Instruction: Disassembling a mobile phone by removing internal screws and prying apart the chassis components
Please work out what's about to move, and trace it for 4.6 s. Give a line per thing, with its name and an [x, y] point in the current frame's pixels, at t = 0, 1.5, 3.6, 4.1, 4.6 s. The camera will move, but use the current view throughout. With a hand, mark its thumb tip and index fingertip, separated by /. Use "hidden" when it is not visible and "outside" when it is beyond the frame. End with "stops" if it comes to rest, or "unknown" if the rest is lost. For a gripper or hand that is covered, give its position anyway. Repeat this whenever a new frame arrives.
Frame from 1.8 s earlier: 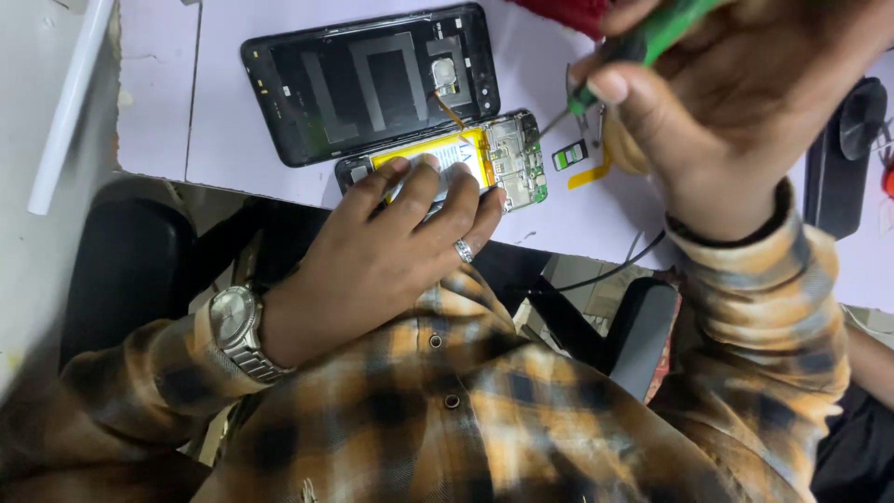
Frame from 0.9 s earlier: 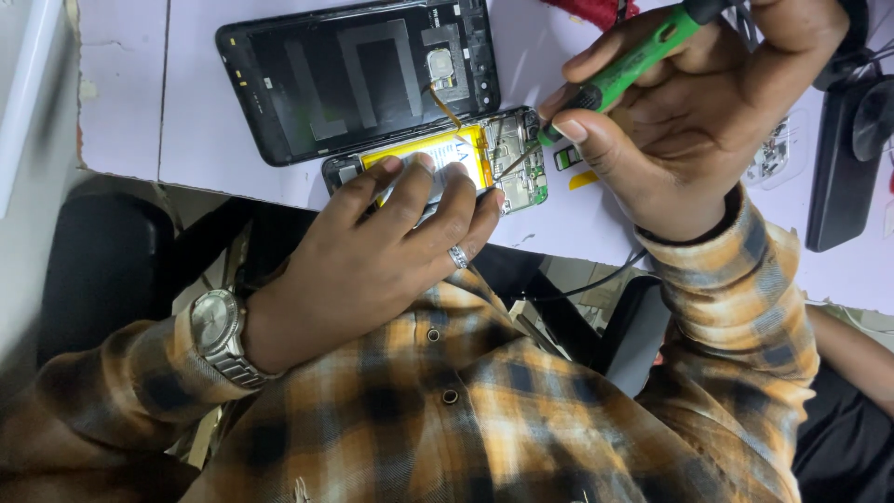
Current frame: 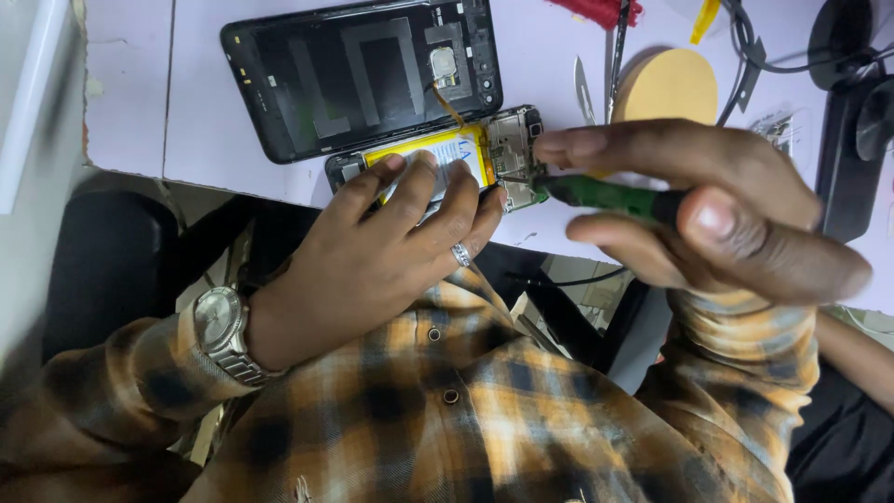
green-handled screwdriver: [603, 197] [585, 184] outside outside outside
right hand: [596, 222]/[563, 152] [571, 223]/[603, 150] outside outside outside

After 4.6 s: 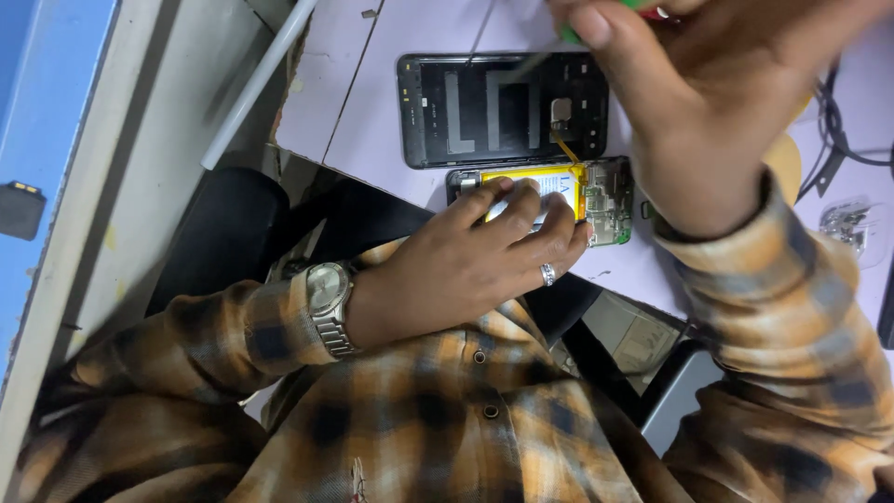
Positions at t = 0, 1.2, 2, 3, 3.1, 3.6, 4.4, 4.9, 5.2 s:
green-handled screwdriver: [587, 22] [745, 237] [732, 227] [728, 228] [728, 227] [707, 255] [659, 266] [647, 269] [627, 262]
right hand: [606, 16]/outside [892, 213]/[696, 245] [851, 186]/[676, 233] [848, 182]/[679, 243] [844, 182]/[677, 238] [734, 278]/[748, 223] [620, 296]/[689, 258] [651, 313]/[674, 274] [652, 302]/[686, 281]

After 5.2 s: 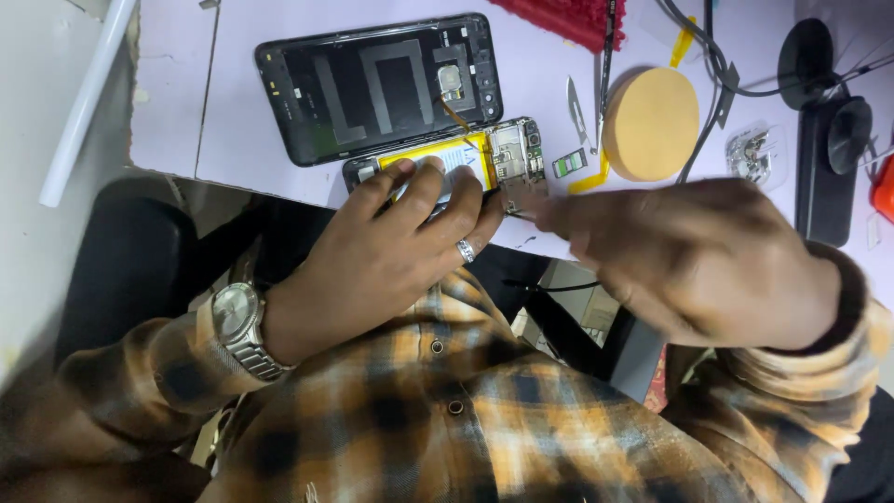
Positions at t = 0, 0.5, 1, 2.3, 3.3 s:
green-handled screwdriver: [538, 219] [571, 223] [564, 224] [576, 219] [598, 212]
left hand: [453, 228]/[502, 192] [456, 227]/[503, 192] [455, 223]/[498, 191] [460, 205]/[490, 184] [456, 212]/[486, 179]
right hand: [568, 254]/[596, 228] [568, 257]/[607, 246] [561, 247]/[565, 210] [571, 216]/[600, 254] [566, 214]/[584, 215]

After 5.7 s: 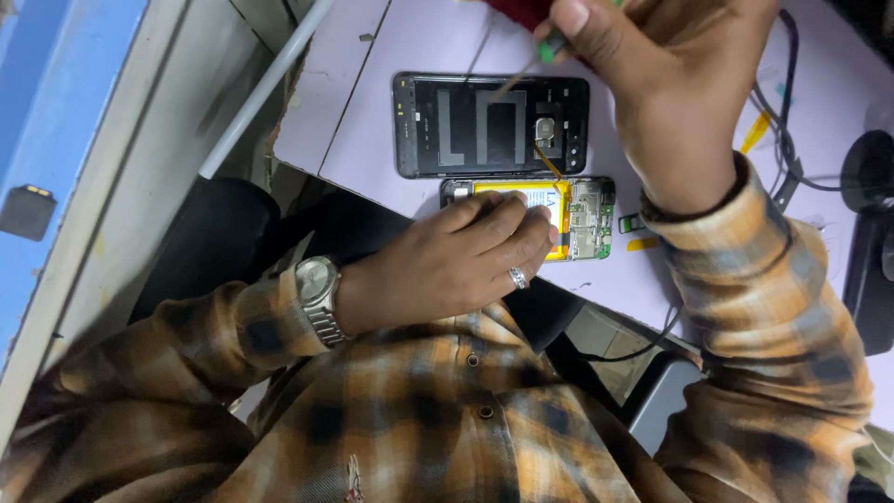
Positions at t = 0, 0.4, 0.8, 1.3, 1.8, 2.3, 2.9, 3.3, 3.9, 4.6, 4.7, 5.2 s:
green-handled screwdriver: [553, 45] [644, 100] [621, 111] [634, 121] [655, 136] [755, 138] [705, 136] [689, 168] [683, 161] [676, 168] [678, 167] [687, 166]
left hand: [531, 284]/[546, 229] [533, 236]/[496, 196] [518, 189]/[491, 195] [510, 181]/[486, 199] [507, 179]/[491, 194] [488, 334]/[509, 224] [481, 344]/[493, 243] [491, 338]/[493, 242] [495, 334]/[493, 239] [503, 325]/[491, 237] [505, 318]/[493, 238] [514, 303]/[492, 241]
right hand: [556, 6]/outside [617, 83]/[750, 5] [586, 109]/[704, 41] [584, 110]/[730, 56] [580, 128]/[773, 86] [684, 118]/outside [649, 134]/[818, 86] [678, 190]/[723, 139] [636, 176]/[714, 144] [638, 173]/[682, 139] [613, 185]/[661, 140] [665, 188]/[725, 148]

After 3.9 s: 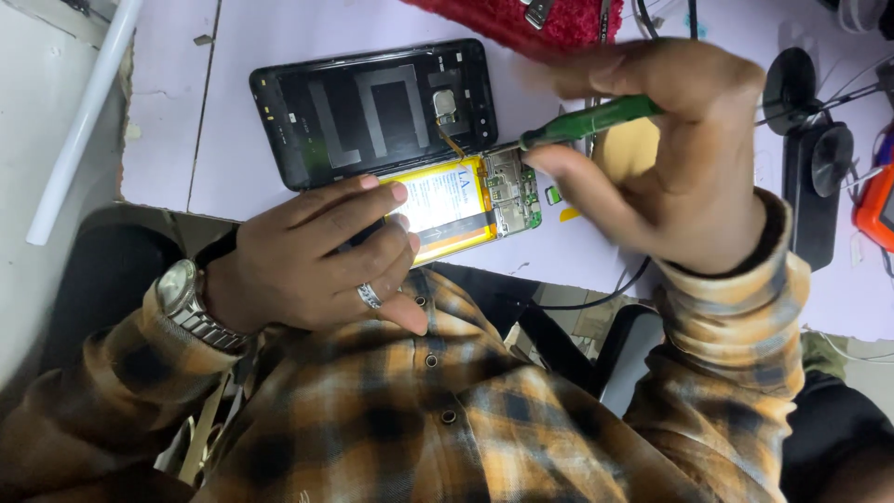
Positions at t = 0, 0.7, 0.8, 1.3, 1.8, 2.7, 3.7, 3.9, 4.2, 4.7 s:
green-handled screwdriver: [580, 124] [579, 131] [581, 130] [580, 131] [570, 140] [645, 139] [559, 155] stops
left hand: [426, 346]/[407, 241] [435, 332]/[405, 240] [434, 325]/[407, 240] [446, 305]/[407, 243] [448, 301]/[409, 242] [443, 295]/[413, 237] [458, 275]/[407, 236] stops
right hand: [535, 149]/[607, 101] [541, 144]/[580, 98] [518, 161]/[560, 102] [567, 157]/[613, 105] [537, 156]/[543, 122] [644, 57]/[650, 85] [507, 170]/[508, 117] stops

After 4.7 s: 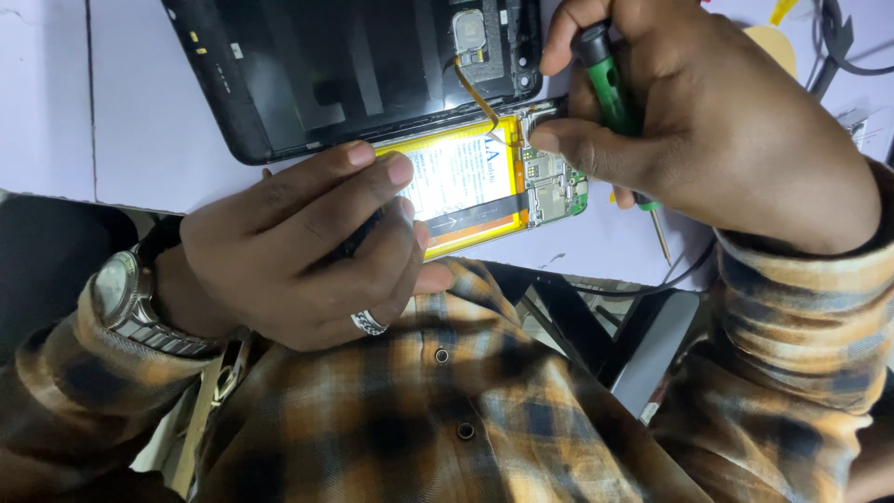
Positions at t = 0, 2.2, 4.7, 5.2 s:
green-handled screwdriver: [620, 117] [765, 60] hidden hidden
opened phone body with yellow battery: [451, 187] [429, 170] [404, 164] [405, 169]
left hand: [470, 288]/[402, 235] [409, 233]/[396, 212] [437, 272]/[448, 211] [415, 216]/[435, 219]
right hand: [545, 140]/[552, 67] outside unknown

